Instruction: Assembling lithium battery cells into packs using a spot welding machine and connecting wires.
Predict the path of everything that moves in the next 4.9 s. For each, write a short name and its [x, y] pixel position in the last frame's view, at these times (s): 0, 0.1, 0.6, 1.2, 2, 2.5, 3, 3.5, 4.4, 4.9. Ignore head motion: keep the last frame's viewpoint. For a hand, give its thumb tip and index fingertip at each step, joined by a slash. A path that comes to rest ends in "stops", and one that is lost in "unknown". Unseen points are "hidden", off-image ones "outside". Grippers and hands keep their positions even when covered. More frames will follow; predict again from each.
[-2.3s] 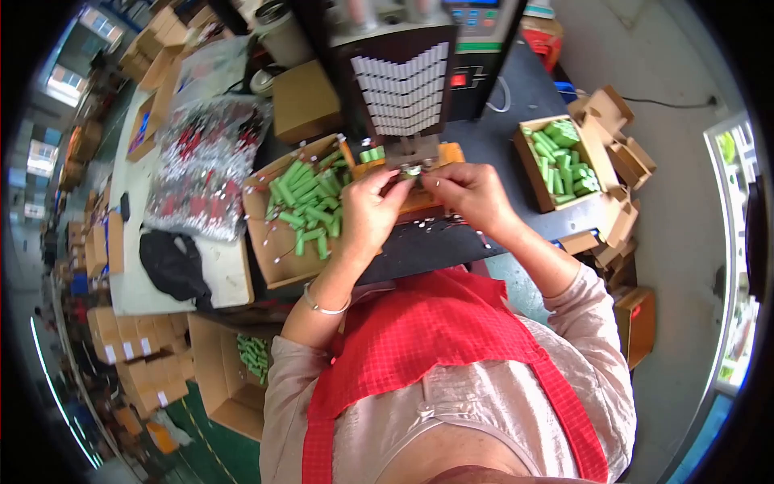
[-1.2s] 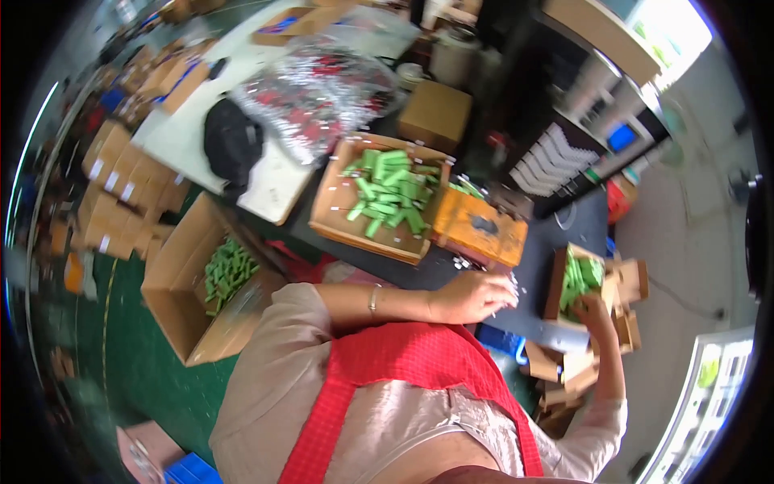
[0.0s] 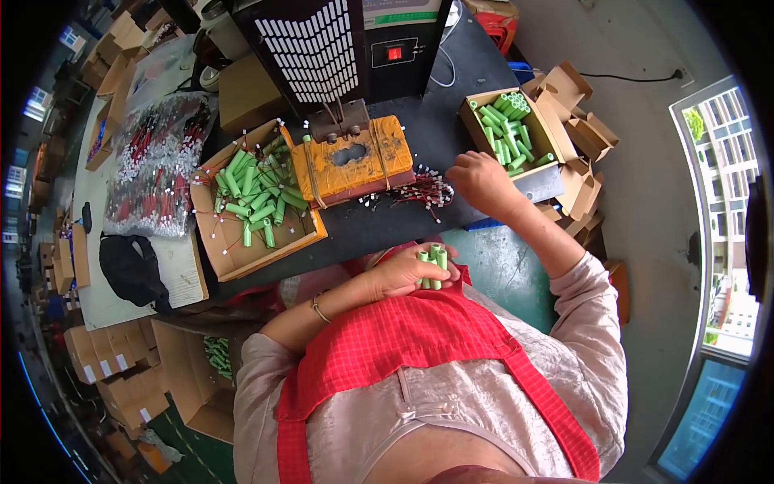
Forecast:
bunch of green battery cells: [433, 265] [432, 269] [425, 281] [346, 219] [343, 163] [340, 163] [315, 170] [337, 164] [236, 193] [331, 170]
red and black wire with white connector: hidden hidden [376, 240] [407, 242] [377, 161] [364, 151] [364, 181] [363, 153] hidden hidden
left hand: [449, 273]/[455, 256] [450, 276]/[456, 259] [440, 301]/[446, 279] [374, 222]/[369, 202] [358, 162]/[347, 148] [348, 162]/[340, 146] [341, 177]/[338, 155] [349, 160]/[341, 149] [256, 186]/[244, 182] [350, 167]/[334, 154]
right hand: [457, 183]/[456, 182] [471, 178]/[476, 177] [415, 263]/[416, 258] [422, 252]/[418, 258] [375, 153]/[375, 161] [376, 155]/[373, 159] [378, 184]/[372, 178] [367, 155]/[367, 155] [425, 212]/[437, 210] [440, 182]/[445, 178]

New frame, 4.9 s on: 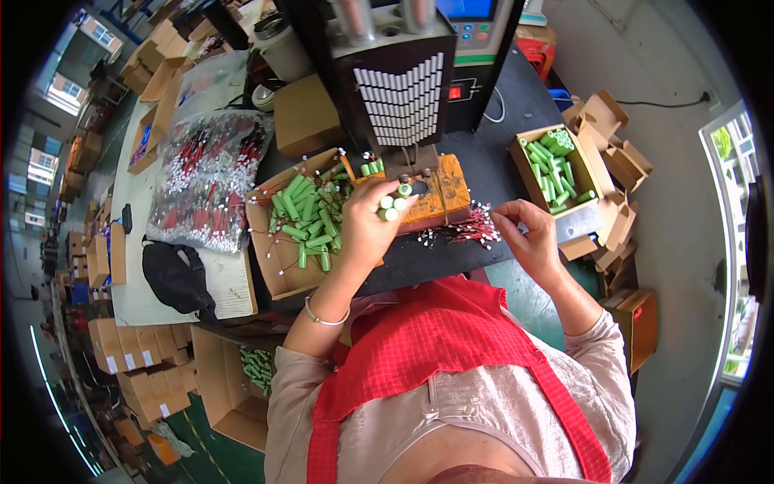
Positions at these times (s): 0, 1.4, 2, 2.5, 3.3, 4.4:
bunch of green battery cells: [394, 202] [394, 195] [393, 193] [300, 214] [388, 204] [405, 193]
red and black wire with white connector: [489, 214] [428, 186] [424, 179] hidden hidden hidden
red and black wire with white connector: hidden hidden hidden [497, 222] [483, 233] [428, 189]
left hand: [412, 200]/[398, 187] [413, 198]/[404, 184] [406, 193]/[399, 182] [317, 206]/[311, 193] [412, 205]/[411, 190] [417, 195]/[412, 186]
right hand: [494, 219]/[499, 215] [435, 191]/[436, 195] [434, 182]/[430, 188] [501, 224]/[494, 217] [497, 234]/[497, 237] [430, 190]/[433, 197]

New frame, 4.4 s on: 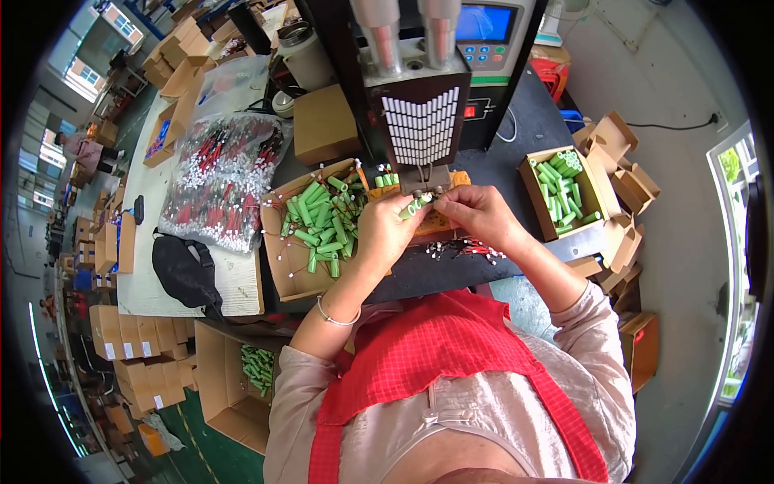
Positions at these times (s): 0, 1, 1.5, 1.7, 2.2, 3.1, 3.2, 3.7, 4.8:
bunch of green battery cells: [415, 206] [409, 202] [331, 203] [305, 217] [383, 228] [416, 206] [416, 205] [403, 208] [328, 196]
red and black wire with white connector: hidden hidden hidden hidden [534, 208] [443, 208] [441, 206] [450, 221] hidden
left hand: [426, 209]/[421, 199] [419, 207]/[416, 197] [349, 203]/[347, 189] [320, 212]/[315, 203] [402, 232]/[399, 209] [428, 210]/[422, 195] [429, 207]/[423, 194] [420, 216]/[417, 199] [344, 196]/[339, 181]
right hand: [439, 204]/[441, 212] [432, 203]/[436, 215] [501, 207]/[499, 204] [512, 239]/[512, 234] [541, 229]/[544, 228] [447, 204]/[447, 216] [445, 202]/[446, 215] [457, 218]/[453, 222] [495, 203]/[492, 200]

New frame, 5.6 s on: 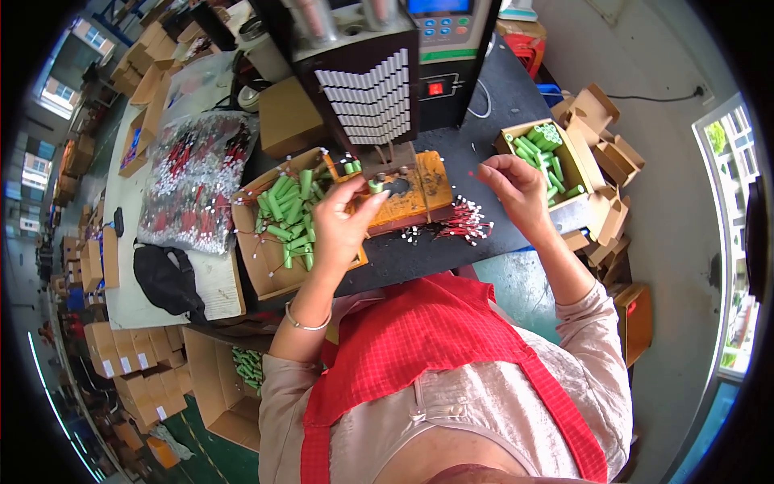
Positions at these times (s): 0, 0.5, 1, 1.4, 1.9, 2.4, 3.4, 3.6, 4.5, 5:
bunch of green battery cells: [375, 186] [393, 177] [400, 193] [383, 181] [393, 181] [321, 184] hidden hidden hidden hidden
bunch of green battery cells: hidden hidden hidden hidden hidden hidden [487, 255] [482, 262] [468, 271] [461, 270]
red and black wire with white connector: [476, 162] [418, 185] [436, 212] [419, 188] [408, 183] hidden hidden hidden hidden hidden
left hand: [381, 197]/[373, 179] [397, 189]/[390, 177] [401, 202]/[394, 188] [388, 195]/[379, 181] [392, 193]/[388, 182] [329, 193]/[320, 175] [491, 225]/[511, 240] [493, 248]/[499, 244] [476, 254]/[490, 256] [479, 282]/[479, 273]
right hand: [481, 173]/[479, 175] [425, 187]/[427, 191] [442, 202]/[437, 208] [425, 187]/[427, 199] [410, 185]/[409, 197] [461, 169]/[457, 164] [507, 248]/[507, 234] [523, 173]/[526, 156] [515, 220]/[513, 206] [532, 182]/[535, 176]

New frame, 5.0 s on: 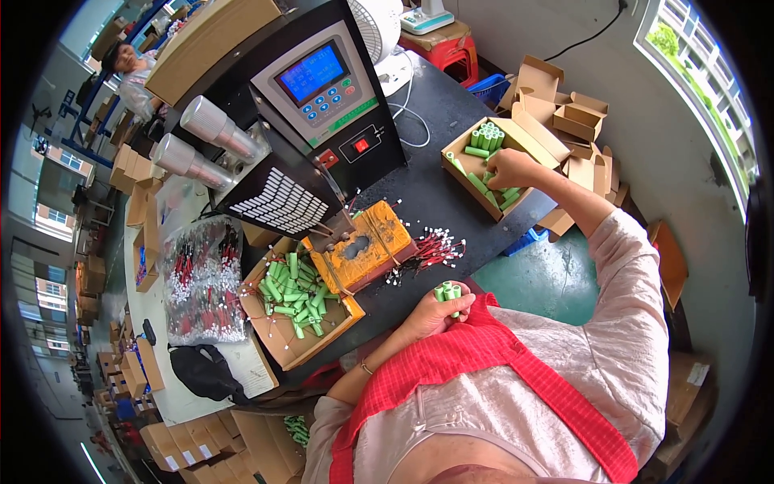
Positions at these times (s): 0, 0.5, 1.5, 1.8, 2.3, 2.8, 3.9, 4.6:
bunch of green battery cells: [449, 295] [438, 284] [439, 325] [378, 300] [362, 285] [355, 256] [334, 281] [352, 257]
red and black wire with white connector: hidden hidden hidden [444, 228] [394, 273] [369, 236] [381, 276] [366, 240]
left hand: [468, 300]/[468, 292] [454, 286]/[454, 269] [455, 338]/[460, 318] [401, 301]/[398, 279] [384, 283]/[379, 270] [362, 255]/[349, 239] [343, 274]/[344, 255] [361, 256]/[347, 243]
right hand: [493, 185]/[496, 177] [470, 255]/[471, 247] [464, 224]/[465, 218] [457, 241]/[458, 241] [401, 270]/[399, 271] [372, 234]/[380, 240] [395, 281]/[385, 269] [370, 239]/[372, 235]

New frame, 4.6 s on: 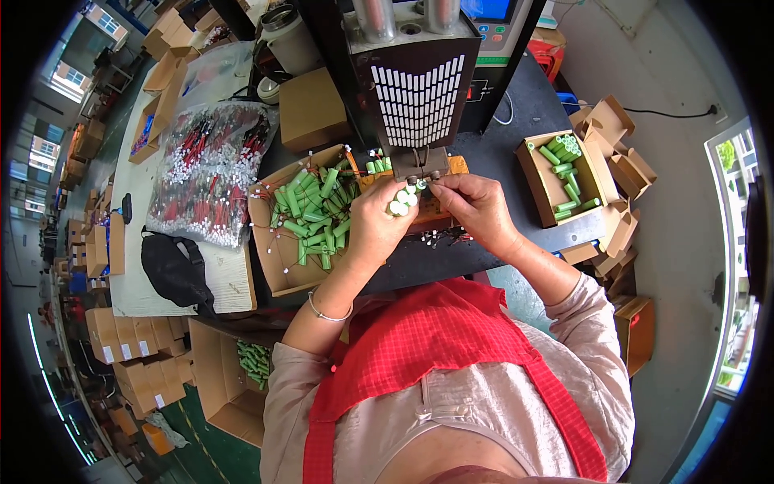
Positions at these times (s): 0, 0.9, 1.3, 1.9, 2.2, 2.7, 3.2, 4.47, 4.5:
bunch of green battery cells: [405, 198] [288, 222] [342, 206] [403, 193] [403, 194] [407, 192] [376, 198] [292, 196] [286, 199]
red and black wire with white connector: hidden hidden [515, 218] [467, 226] [459, 230] [458, 229] [460, 231] hidden hidden
left hand: [414, 202]/[406, 182] [301, 206]/[293, 193] [371, 204]/[367, 190] [420, 198]/[410, 181] [421, 197]/[411, 181] [420, 195]/[414, 177] [399, 206]/[398, 191] [329, 192]/[313, 171] [313, 195]/[297, 174]
right hand: [437, 189]/[437, 185] [508, 239]/[505, 231] [522, 227]/[524, 222] [472, 234]/[472, 233] [465, 235]/[461, 235] [473, 224]/[463, 225] [470, 222]/[464, 226] [503, 196]/[499, 190] [505, 208]/[501, 201]

